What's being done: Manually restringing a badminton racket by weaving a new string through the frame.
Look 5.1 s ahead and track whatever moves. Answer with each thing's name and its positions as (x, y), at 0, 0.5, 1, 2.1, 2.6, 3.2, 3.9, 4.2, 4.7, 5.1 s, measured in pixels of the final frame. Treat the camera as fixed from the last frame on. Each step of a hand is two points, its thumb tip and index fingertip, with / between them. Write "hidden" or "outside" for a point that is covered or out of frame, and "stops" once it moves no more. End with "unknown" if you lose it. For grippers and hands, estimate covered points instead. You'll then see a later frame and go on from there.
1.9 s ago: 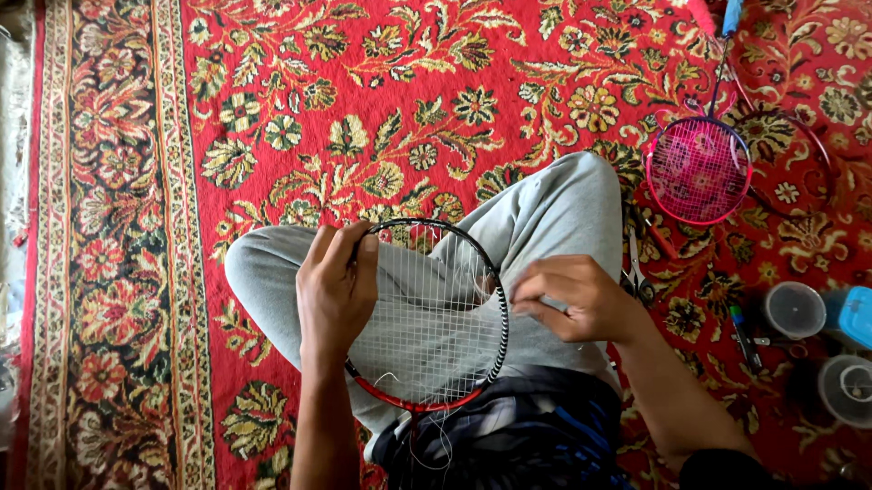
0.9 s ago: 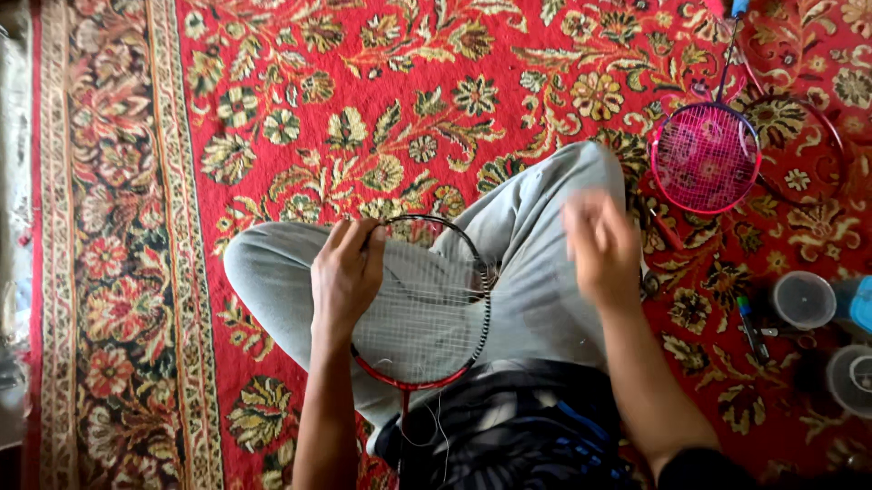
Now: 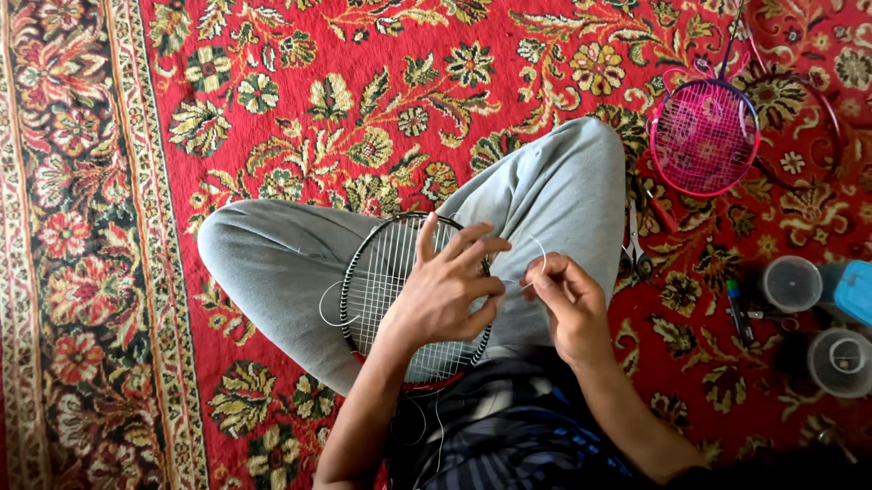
white racket string: (525, 272) (496, 280) (493, 292) (488, 289) (491, 292) (494, 290) (484, 291) (480, 304) (509, 291) (497, 279)
left hand: (497, 298)/(495, 297) (491, 270)/(490, 270) (488, 269)/(484, 271) (485, 272)/(483, 272) (472, 298)/(470, 297) (474, 287)/(470, 289) (446, 284)/(448, 278) (453, 278)/(466, 272) (509, 299)/(504, 288) (483, 295)/(487, 286)
right hand: (537, 276)/(532, 278) (508, 297)/(505, 296) (505, 295)/(502, 301) (493, 301)/(489, 298) (498, 292)/(499, 299) (500, 293)/(502, 301) (481, 321)/(490, 297) (481, 307)/(501, 303) (514, 288)/(514, 290) (509, 293)/(511, 302)

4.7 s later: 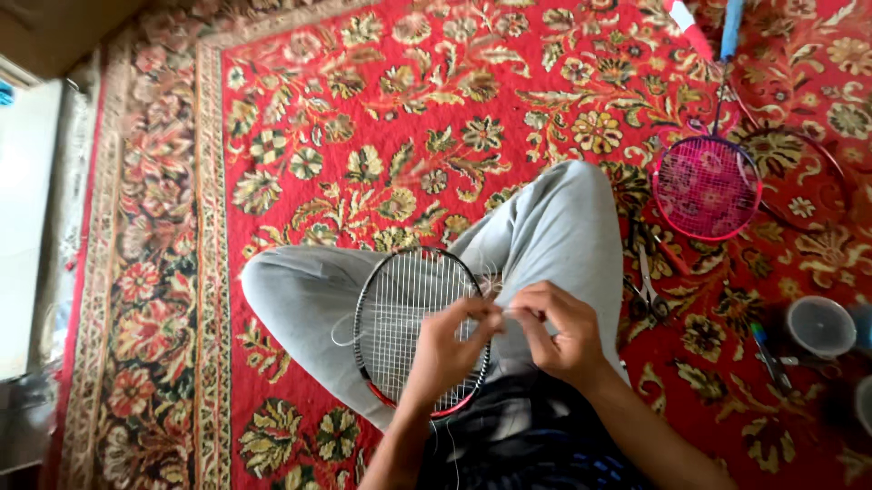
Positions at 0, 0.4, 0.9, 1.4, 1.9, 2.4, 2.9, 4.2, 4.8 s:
black and red badminton racket: (421, 331) (423, 331) (419, 330) (420, 332) (423, 333) (415, 338) (434, 335) (393, 320) (393, 320)
white racket string: (504, 313) (496, 305) (491, 302) (488, 315) (489, 319) (488, 305) (499, 318) (514, 322) (546, 304)
left hand: (506, 322)/(502, 313) (485, 321)/(488, 313) (483, 316)/(486, 315) (484, 320)/(486, 320) (483, 322)/(486, 321) (484, 316)/(488, 310) (403, 279)/(390, 286) (462, 291)/(439, 260) (571, 333)/(551, 273)
right hand: (507, 308)/(506, 309) (505, 315)/(508, 324) (502, 300)/(494, 294) (497, 312)/(496, 315) (495, 314)/(490, 312) (499, 323)/(508, 340) (499, 319)/(528, 329) (548, 319)/(530, 319) (547, 301)/(547, 291)

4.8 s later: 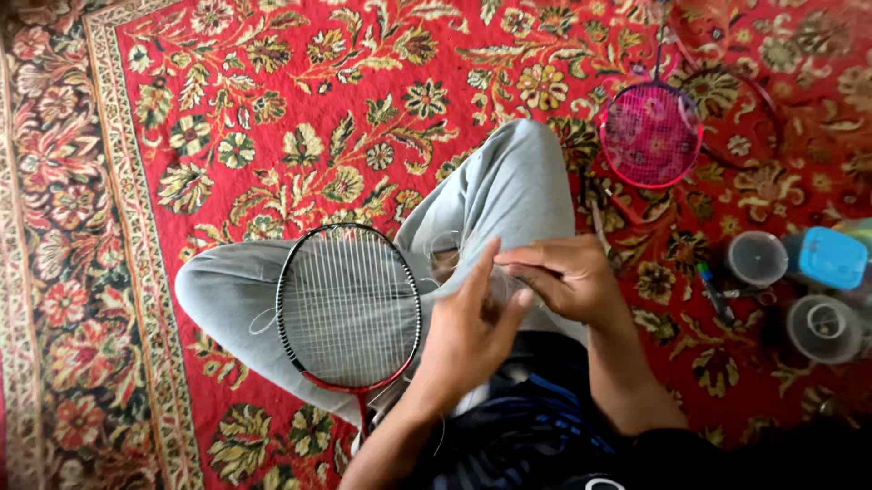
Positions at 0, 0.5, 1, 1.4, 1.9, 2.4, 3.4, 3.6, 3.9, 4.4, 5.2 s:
black and red badminton racket: (349, 308) (349, 308) (349, 308) (349, 308) (349, 308) (352, 304) (356, 305) (356, 304) (355, 305) (381, 307) (421, 315)
white racket string: (499, 272) (520, 264) (529, 268) (569, 323) (543, 301) (468, 307) (463, 310) (462, 309) (460, 308) (467, 320) (513, 327)
left hand: (527, 300)/(501, 240) (515, 274)/(507, 264) (515, 276)/(500, 225) (482, 443)/(522, 462) (520, 325)/(541, 300) (299, 244)/(273, 228) (297, 251)/(290, 243) (297, 250)/(288, 243) (297, 250)/(286, 244) (325, 248)/(310, 240) (365, 276)/(367, 245)
right hand: (501, 269)/(500, 259) (526, 245)/(526, 244) (533, 249)/(531, 246) (612, 182)/(606, 177) (556, 239)/(550, 233) (443, 258)/(444, 257) (419, 275)/(422, 280) (416, 275)/(419, 279) (409, 277)/(410, 280) (424, 277)/(426, 258) (466, 285)/(460, 255)

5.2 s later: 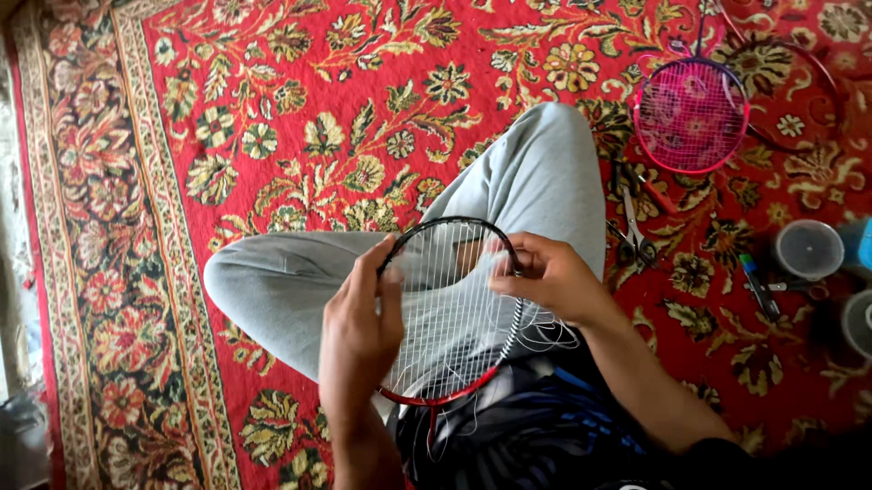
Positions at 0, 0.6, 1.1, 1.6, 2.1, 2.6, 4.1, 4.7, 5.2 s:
black and red badminton racket: (447, 312) (469, 330) (481, 338) (479, 343) (475, 342) (476, 345) (465, 339) (467, 337) (457, 349)
white racket string: (542, 327) (570, 329) (581, 331) (556, 332) (553, 336) (548, 338) (468, 359) (411, 334) (402, 344)
left hand: (391, 276)/(393, 244) (420, 293)/(423, 261) (426, 307)/(430, 269) (464, 321)/(425, 273) (458, 322)/(419, 275) (457, 324)/(421, 276) (390, 322)/(408, 301) (399, 327)/(417, 315) (350, 337)/(406, 308)
right hand: (494, 283)/(488, 252) (509, 285)/(498, 230) (515, 275)/(501, 225) (500, 272)/(489, 222) (486, 270)/(473, 232) (477, 275)/(464, 232) (457, 350)/(447, 346) (416, 324)/(425, 329) (409, 357)/(397, 347)

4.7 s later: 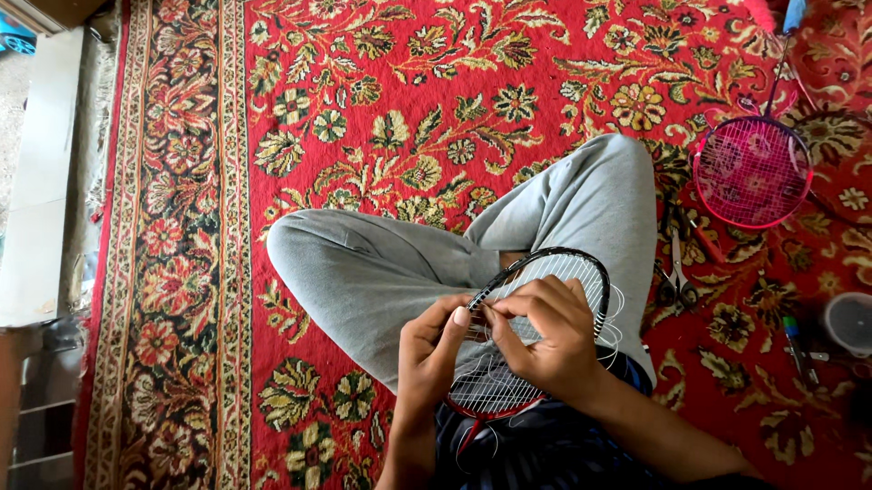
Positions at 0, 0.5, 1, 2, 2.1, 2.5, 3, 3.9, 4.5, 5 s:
black and red badminton racket: (522, 335) (522, 339) (430, 302) (470, 316) (471, 316) (481, 318) (495, 319) (520, 331) (523, 339) (522, 341)
white racket string: (482, 316) (479, 320) (568, 284) (554, 313) (554, 310) (558, 311) (554, 294) (568, 299) (556, 282) (548, 282)
left hand: (463, 311)/(478, 305) (431, 305)/(481, 291) (390, 218)/(384, 244) (424, 224)/(416, 243) (425, 226)/(417, 244) (442, 234)/(427, 250) (460, 266)/(458, 263) (483, 280)/(482, 276) (495, 291)/(494, 286) (497, 294)/(496, 285)
right hand: (489, 308)/(496, 314) (483, 334)/(474, 322) (732, 260)/(721, 233) (558, 308)/(558, 309) (556, 308)/(554, 309) (558, 318)/(554, 284) (554, 291)/(552, 270) (568, 304)/(556, 260) (558, 279)/(549, 239) (551, 282)/(538, 246)

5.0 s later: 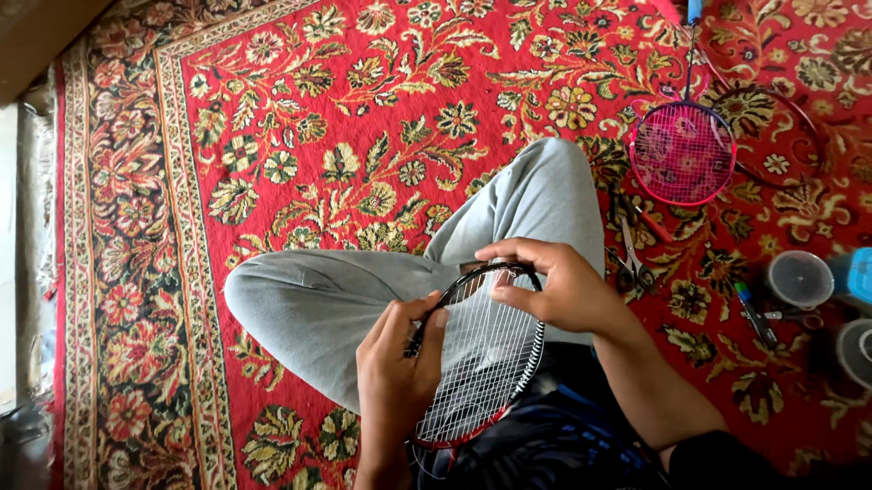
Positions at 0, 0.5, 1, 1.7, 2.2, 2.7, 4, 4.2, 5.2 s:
black and red badminton racket: (474, 354) (474, 357) (473, 355) (468, 361) (462, 355) (449, 356) (457, 356) (461, 359) (423, 346)
white racket string: (493, 291) (490, 291) (476, 292) (446, 307) (415, 317) (405, 340) (410, 346) (408, 353) (496, 343)
left hand: (440, 313)/(439, 304) (438, 316)/(438, 305) (423, 314)/(433, 324) (414, 314)/(427, 323) (409, 328)/(412, 310) (378, 329)/(390, 329) (390, 330)/(421, 332) (389, 326)/(422, 340) (383, 263)/(384, 276)
right hand: (495, 291)/(479, 259) (497, 297)/(482, 262) (482, 295)/(465, 255) (458, 309)/(442, 282) (433, 318)/(409, 295) (429, 351)/(421, 348) (418, 338)/(420, 330) (409, 347)/(415, 324) (517, 287)/(521, 301)

